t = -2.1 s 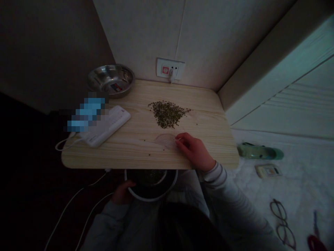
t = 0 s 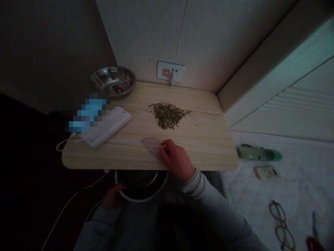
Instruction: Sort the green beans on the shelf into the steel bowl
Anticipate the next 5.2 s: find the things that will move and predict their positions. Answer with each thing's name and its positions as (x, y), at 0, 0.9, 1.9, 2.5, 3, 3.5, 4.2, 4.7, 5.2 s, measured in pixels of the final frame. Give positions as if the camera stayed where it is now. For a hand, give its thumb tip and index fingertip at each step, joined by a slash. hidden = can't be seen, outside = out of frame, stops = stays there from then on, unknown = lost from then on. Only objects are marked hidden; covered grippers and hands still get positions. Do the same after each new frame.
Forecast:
clear semicircular plastic scraper: (152, 145) (196, 122) (202, 132) (185, 151) (190, 126) (188, 116) (188, 120) (188, 126) (187, 127)
white-rimmed bowl with dark interior: (141, 184) (149, 184) (153, 184) (159, 185) (157, 185) (158, 183) (159, 180) (166, 181) (167, 181)
left hand: (129, 186)/(131, 178) (136, 186)/(135, 184) (139, 185)/(141, 179) (145, 185)/(147, 178) (144, 185)/(146, 179) unknown
right hand: (161, 150)/(160, 146) (206, 126)/(205, 124) (213, 134)/(211, 132) (197, 155)/(194, 153) (201, 129)/(197, 126) (198, 119)/(194, 116) (200, 122)/(196, 120) (199, 126)/(196, 126) (198, 128)/(195, 127)

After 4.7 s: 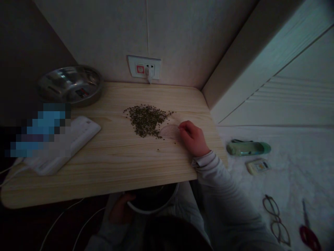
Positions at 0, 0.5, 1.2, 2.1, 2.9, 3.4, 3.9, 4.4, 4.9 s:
clear semicircular plastic scraper: (170, 131) (169, 133) (187, 141) (177, 154) (173, 146) (172, 147) (171, 147) (174, 146) (168, 148)
left hand: (136, 195)/(137, 185) (137, 196)/(139, 188) (140, 200)/(141, 194) (142, 200)/(144, 193) (134, 198)/(137, 187) stops
right hand: (182, 130)/(179, 129) (181, 132)/(177, 132) (198, 143)/(197, 141) (189, 160)/(187, 156) (186, 151)/(185, 147) (185, 152)/(183, 148) (185, 151)/(183, 148) (186, 151)/(184, 148) (182, 155)/(180, 151)

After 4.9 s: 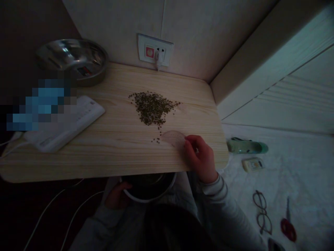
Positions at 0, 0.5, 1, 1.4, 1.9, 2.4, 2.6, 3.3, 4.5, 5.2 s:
clear semicircular plastic scraper: (173, 138) (168, 139) (163, 140) (161, 141) (175, 145) (173, 159) (163, 152) (145, 149) (171, 129) (165, 134)
white-rimmed bowl with dark interior: (148, 186) (148, 186) (147, 186) (146, 186) (148, 188) (151, 188) (146, 188) (137, 188) (140, 188) (140, 188)
left hand: (134, 184)/(137, 174) (134, 184)/(136, 175) (133, 185)/(136, 177) (131, 185)/(134, 177) (133, 189)/(135, 181) (134, 189)/(140, 175) (131, 189)/(135, 175) (123, 189)/(126, 179) stops
right hand: (187, 145)/(185, 141) (182, 144)/(180, 140) (178, 146)/(175, 141) (176, 147)/(173, 142) (188, 154)/(186, 149) (186, 169)/(185, 164) (177, 160)/(174, 155) (163, 150)/(160, 146) (183, 133)/(181, 130) (179, 137)/(177, 133)

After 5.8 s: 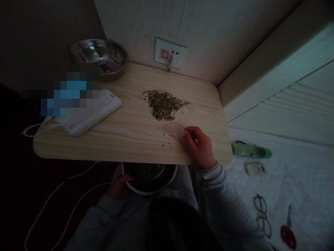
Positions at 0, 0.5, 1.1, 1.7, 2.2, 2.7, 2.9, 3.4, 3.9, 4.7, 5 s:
clear semicircular plastic scraper: (174, 130) (174, 134) (187, 144) (176, 139) (151, 133) (145, 150) (170, 133) (173, 127) (194, 117) (170, 113) (168, 114)
white-rimmed bowl with dark interior: (150, 178) (153, 179) (155, 178) (152, 178) (141, 176) (141, 176) (143, 176) (146, 177) (147, 177) stops
left hand: (136, 177)/(139, 167) (138, 178)/(142, 168) (140, 179)/(144, 166) (138, 177)/(141, 167) (129, 178)/(131, 168) (130, 176)/(133, 166) (131, 175)/(134, 166) (134, 177)/(137, 167) (134, 176)/(138, 165) (137, 175)/(140, 167) (137, 175)/(139, 166)
right hand: (186, 135)/(184, 132) (188, 139)/(186, 135) (198, 150)/(197, 146) (188, 148)/(186, 143) (163, 138)/(161, 134) (160, 156)/(156, 151) (182, 139)/(180, 135) (184, 133)/(182, 130) (204, 122)/(203, 120) (181, 116)/(177, 113) (179, 116)/(175, 113)

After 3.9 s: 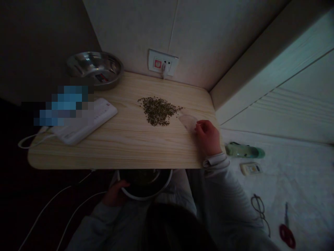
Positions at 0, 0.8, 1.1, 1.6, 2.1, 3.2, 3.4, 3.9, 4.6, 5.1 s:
clear semicircular plastic scraper: (188, 122) (164, 119) (163, 120) (160, 120) (156, 123) (155, 126) (170, 128) (174, 166) (152, 143) (133, 167)
white-rimmed bowl with dark interior: (145, 183) (147, 183) (147, 183) (146, 183) (146, 182) (147, 182) (146, 184) (156, 184) (141, 183) (136, 182)
left hand: (132, 183)/(135, 171) (135, 182)/(137, 174) (134, 182)/(136, 173) (133, 182)/(137, 173) (133, 182)/(136, 171) (133, 182)/(136, 173) (132, 184)/(135, 176) (143, 183)/(146, 173) (127, 184)/(128, 176) (124, 182)/(129, 169)
right hand: (198, 126)/(197, 124) (175, 122)/(171, 118) (173, 122)/(170, 119) (172, 123)/(167, 120) (167, 126)/(162, 122) (167, 128)/(162, 124) (182, 133)/(179, 128) (190, 175)/(187, 167) (165, 145)/(162, 140) (149, 166)/(143, 163)

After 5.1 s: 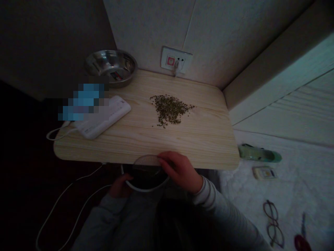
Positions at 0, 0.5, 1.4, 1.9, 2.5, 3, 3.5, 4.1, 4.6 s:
clear semicircular plastic scraper: (147, 162) (166, 118) (166, 122) (165, 121) (162, 123) (158, 126) (156, 129) (153, 133) (150, 137)
left hand: (136, 176)/(140, 164) (133, 177)/(138, 163) (135, 175)/(138, 166) stops
right hand: (162, 163)/(156, 159) (177, 121)/(174, 118) (176, 125)/(174, 122) (175, 125)/(172, 121) (174, 126)/(170, 122) (171, 128)/(167, 125) (169, 131)/(165, 127) (166, 134)/(162, 131) (164, 138)/(159, 135)

